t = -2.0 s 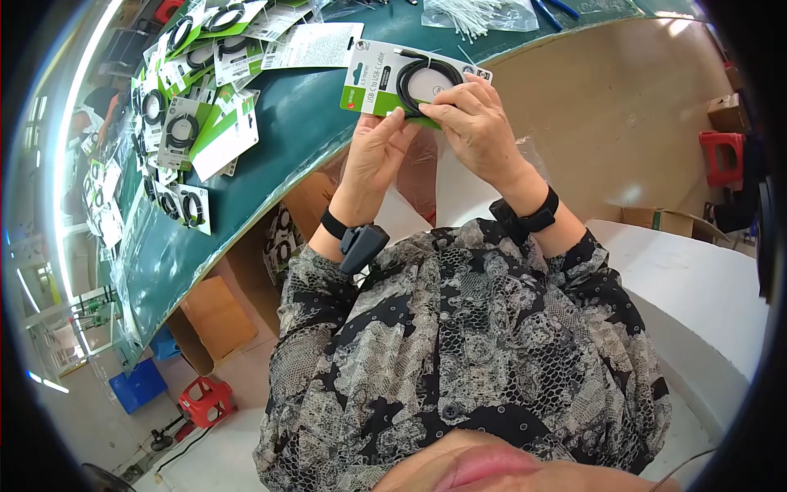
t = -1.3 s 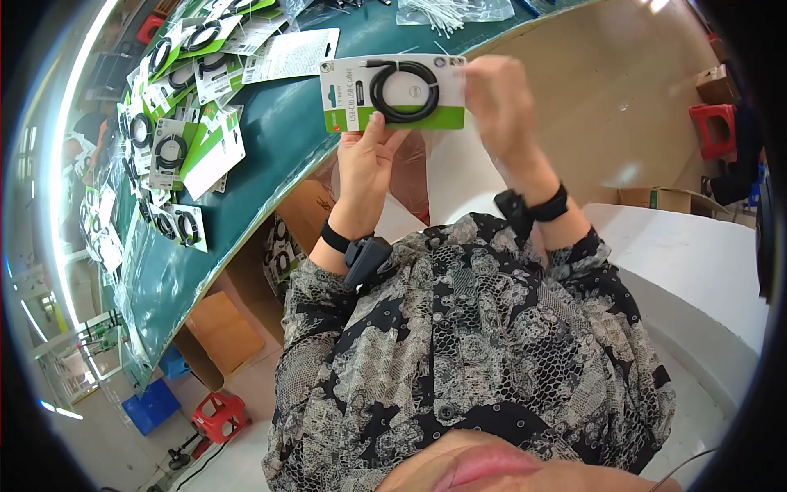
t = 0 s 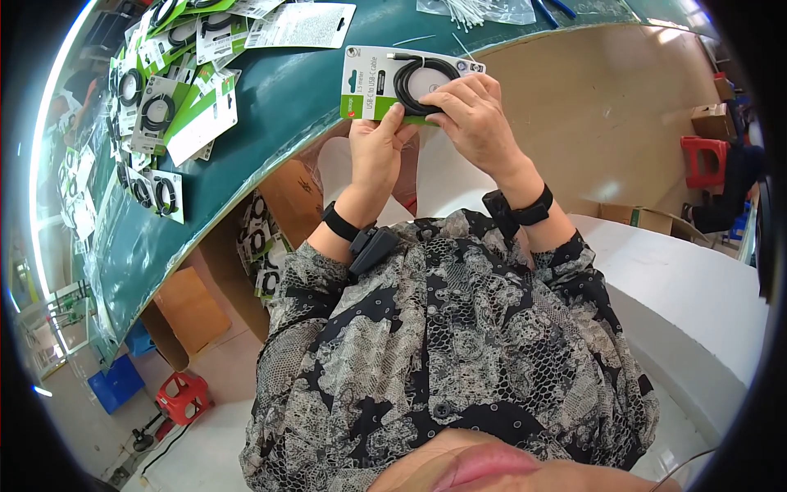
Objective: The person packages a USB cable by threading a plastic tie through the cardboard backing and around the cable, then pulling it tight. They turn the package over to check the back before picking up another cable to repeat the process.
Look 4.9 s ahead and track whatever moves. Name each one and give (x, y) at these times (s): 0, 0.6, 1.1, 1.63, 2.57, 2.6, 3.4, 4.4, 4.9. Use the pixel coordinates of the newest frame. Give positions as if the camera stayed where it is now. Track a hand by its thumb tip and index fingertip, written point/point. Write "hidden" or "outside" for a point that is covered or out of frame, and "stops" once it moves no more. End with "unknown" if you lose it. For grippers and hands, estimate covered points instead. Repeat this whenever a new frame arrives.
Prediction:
green and white card with coiled black USB cable: (411, 85) (408, 85) (424, 107) (429, 137) (428, 198) (429, 200) (438, 201) (449, 218) (453, 224)
left hand: (396, 106)/(394, 93) (386, 101)/(390, 88) (397, 112)/(402, 97) (413, 123)/(418, 110) (414, 184)/(408, 177) (414, 185)/(409, 178) (436, 180)/(436, 169) (448, 207)/(451, 197) (453, 218)/(454, 207)
right hand: (436, 119)/(428, 100) (428, 125)/(418, 118) (452, 66)/(450, 49) (444, 122)/(437, 114) (446, 192)/(444, 167) (448, 193)/(445, 169) (449, 184)/(446, 170) (462, 207)/(470, 199) (466, 223)/(483, 228)

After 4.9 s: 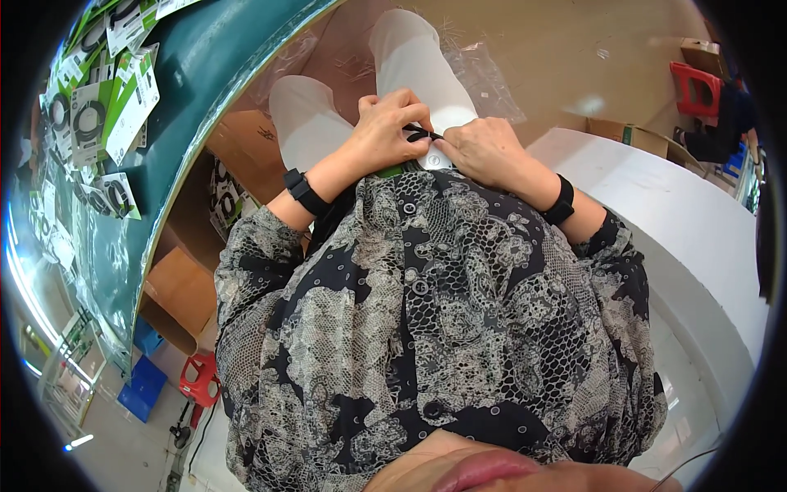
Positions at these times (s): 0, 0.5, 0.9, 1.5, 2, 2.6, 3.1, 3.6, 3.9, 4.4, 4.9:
green and white card with coiled black USB cable: (425, 150) (431, 124) (382, 42) (391, 24) (404, 78) (421, 166) (416, 149) (397, 74) (387, 57) (371, 50) (370, 40)
left hand: (424, 143)/(423, 131) (407, 96)/(412, 63) (328, 50)/(352, 32) (333, 31)/(366, 18) (377, 135)/(383, 123) (417, 158)/(415, 147) (402, 191)/(411, 174) (361, 99)/(386, 104) (346, 63)/(380, 57) (346, 71)/(372, 58) (364, 68)/(359, 51)
right hand: (440, 147)/(460, 150) (442, 84)/(439, 66) (418, 18)/outside (423, 60)/(428, 39) (427, 102)/(429, 88) (431, 165)/(433, 143) (452, 192)/(442, 167) (442, 86)/(432, 62) (422, 85)/(403, 74) (410, 72)/(376, 55) (412, 66)/(394, 56)

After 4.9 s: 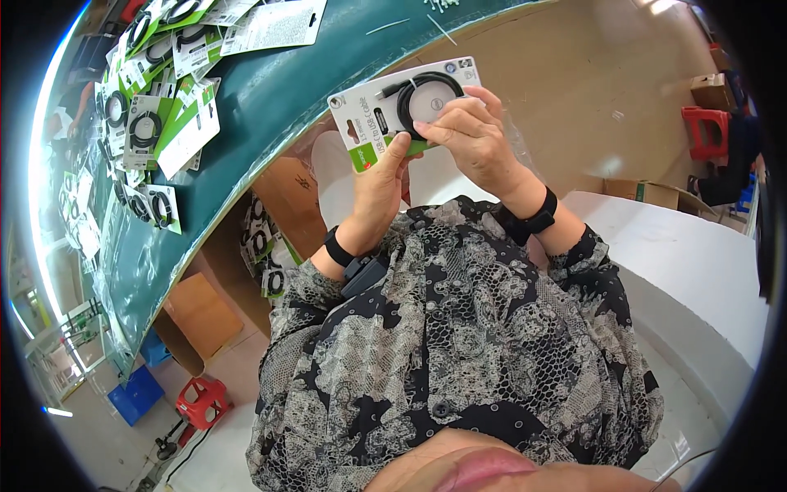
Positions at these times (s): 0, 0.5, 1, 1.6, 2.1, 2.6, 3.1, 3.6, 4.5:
green and white card with coiled black USB cable: (406, 111) (384, 94) (347, 99) (340, 32) (357, 23) (367, 28) (364, 29) (331, 29) (352, 48)
white plastic zip tie: hidden hidden hidden (425, 56) (390, 68) (391, 70) (391, 72) (375, 71) (393, 98)
left hand: (400, 135)/(396, 119) (375, 122)/(363, 103) (338, 129)/(326, 114) (313, 70)/(320, 63) (321, 69)/(334, 66) (326, 74)/(347, 68) (327, 75)/(339, 72) (318, 79)/(333, 74) (349, 89)/(334, 65)
right hand: (440, 136)/(425, 127) (482, 12)/(479, 8) outside (454, 62)/(451, 57) (427, 76)/(424, 70) unknown

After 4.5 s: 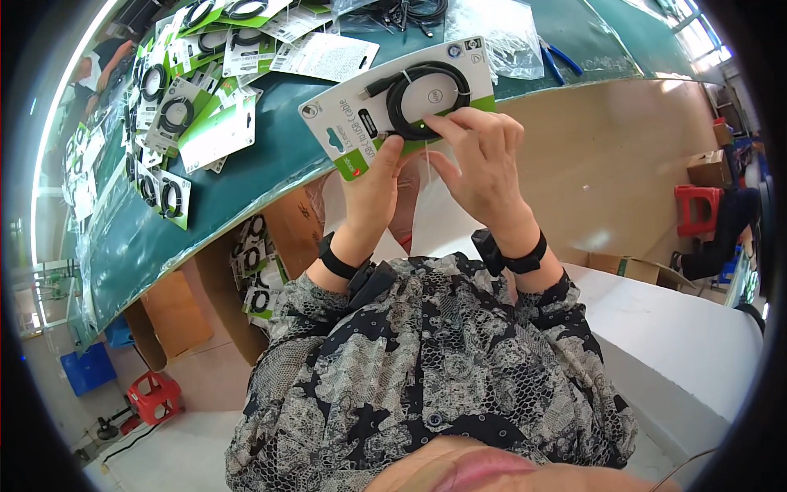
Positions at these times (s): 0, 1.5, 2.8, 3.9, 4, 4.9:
green and white card with coiled black USB cable: (403, 106) (475, 176) (426, 118) (407, 102) (407, 102) (419, 117)
white plastic zip tie: (428, 160) hidden (453, 172) (439, 160) stops
left hand: (390, 141)/(382, 115) (430, 178)/(441, 160) (413, 161)/(397, 136) (395, 140)/(360, 107) (394, 139)/(361, 107) (403, 145)/(389, 125)
right hand: (439, 148)/(436, 124) (434, 196)/(435, 174) (468, 166)/(479, 153) (454, 137)/(457, 131) stops

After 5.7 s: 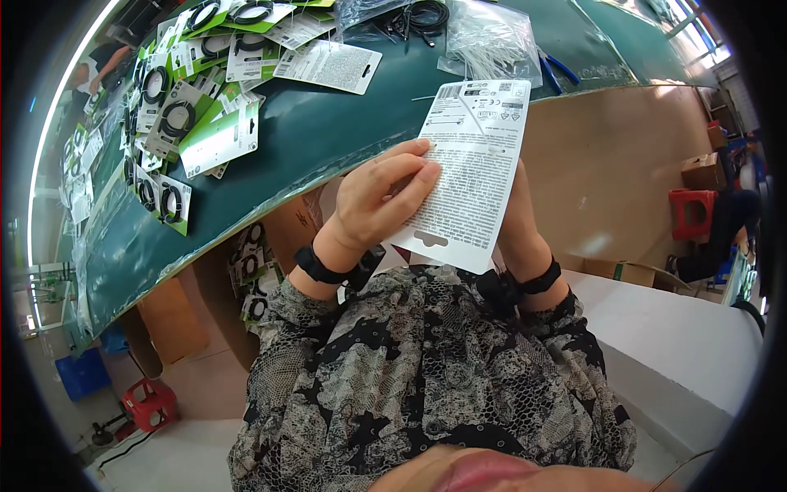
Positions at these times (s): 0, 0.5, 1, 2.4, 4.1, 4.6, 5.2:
green and white card with coiled black USB cable: (465, 170) (419, 132) (438, 134) (416, 139) (403, 133) (391, 155) (404, 156)
white plastic zip tie: (437, 169) (431, 172) (443, 174) (422, 160) (387, 152) (372, 173) (381, 168)
left hand: (427, 180)/(435, 170) (395, 168)/(384, 136) (410, 162)/(409, 132) (418, 163)/(414, 143) (398, 158)/(399, 142) (390, 180)/(396, 167) (395, 171)/(408, 161)
right hand: (458, 166)/(458, 144) (473, 147)/(467, 126) (445, 155)/(449, 113) (495, 145)/(497, 118) (446, 141)/(435, 137) (481, 62)/(484, 61) (504, 72)/(507, 73)

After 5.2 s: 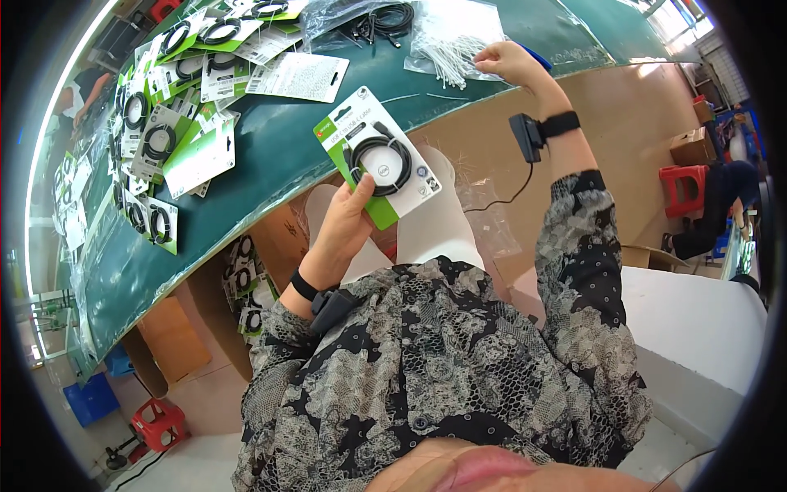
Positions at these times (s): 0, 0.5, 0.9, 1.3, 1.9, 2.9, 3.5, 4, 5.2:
green and white card with coiled black USB cable: (378, 157) (374, 137) (366, 134) (371, 135) (387, 129) (373, 109) (438, 208) (437, 232) (431, 230)
white plastic zip tie: (355, 171) (401, 153) (403, 116) (404, 116) (366, 140) hidden (374, 153) (373, 177) (358, 166)
white plastic zip tie: (470, 63) (422, 170) (395, 153) (382, 162) (386, 154) (416, 164) (421, 140) (422, 157) hidden
left hand: (369, 174)/(382, 162) (352, 149)/(373, 151) (363, 154)/(367, 155) (363, 158)/(372, 157) (363, 138)/(401, 134) (395, 161)/(389, 140) (413, 194)/(406, 170) (420, 206)/(408, 177) (406, 207)/(395, 184)
right hand: (476, 64)/(479, 65) (442, 172)/(442, 168) (416, 157)/(415, 152) (406, 160)/(407, 152) (418, 160)/(416, 144) (436, 176)/(427, 174) (432, 175)/(432, 157) (430, 176)/(428, 155) (441, 166)/(446, 158)

